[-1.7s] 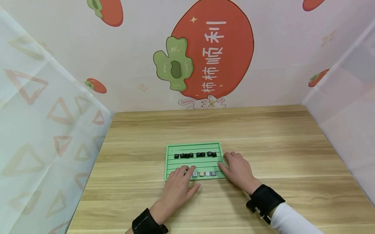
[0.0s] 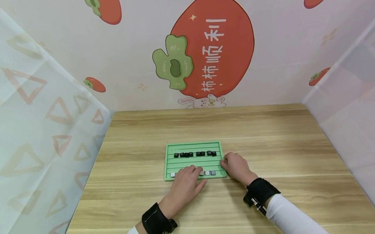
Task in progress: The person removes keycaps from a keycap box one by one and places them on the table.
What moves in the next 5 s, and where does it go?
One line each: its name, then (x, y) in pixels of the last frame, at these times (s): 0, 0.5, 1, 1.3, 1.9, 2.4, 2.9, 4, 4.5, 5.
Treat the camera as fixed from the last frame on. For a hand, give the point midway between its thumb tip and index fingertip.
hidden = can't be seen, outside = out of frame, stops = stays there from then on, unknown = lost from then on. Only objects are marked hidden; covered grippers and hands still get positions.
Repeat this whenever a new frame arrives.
left hand: (202, 176) (206, 173) (207, 172) (207, 172) (211, 173) stops

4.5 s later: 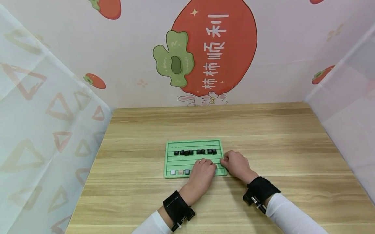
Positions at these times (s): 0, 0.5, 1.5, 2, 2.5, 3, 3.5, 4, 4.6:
left hand: (211, 172) (211, 172) (219, 178) (222, 183) (222, 186) (222, 186) (223, 188) (222, 183) (218, 178)

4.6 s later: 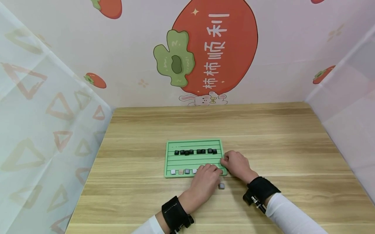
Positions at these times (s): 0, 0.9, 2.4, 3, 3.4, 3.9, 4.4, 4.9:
left hand: (218, 178) (212, 171) (206, 173) (205, 172) (206, 172) (207, 171) (210, 173) (211, 176)

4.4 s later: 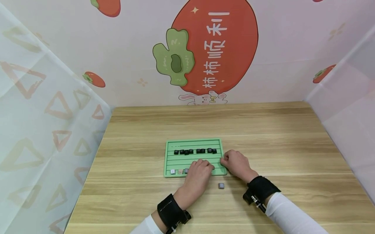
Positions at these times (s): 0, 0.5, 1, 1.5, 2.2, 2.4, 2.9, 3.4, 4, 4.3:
left hand: (210, 173) (211, 176) (212, 179) (214, 181) (214, 185) (214, 185) (214, 186) (215, 187) (219, 184) (217, 181)

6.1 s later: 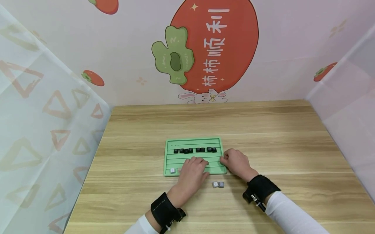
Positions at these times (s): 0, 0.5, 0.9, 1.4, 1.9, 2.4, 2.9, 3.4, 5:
left hand: (206, 170) (203, 169) (201, 169) (201, 170) (201, 170) (203, 170) (205, 172) (207, 176) (209, 185)

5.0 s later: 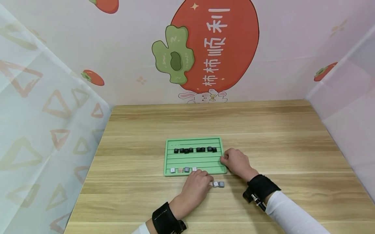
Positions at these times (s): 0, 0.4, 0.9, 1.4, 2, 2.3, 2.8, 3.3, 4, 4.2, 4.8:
left hand: (210, 185) (210, 186) (210, 186) (209, 182) (205, 178) (204, 176) (202, 173) (198, 171) (195, 169) stops

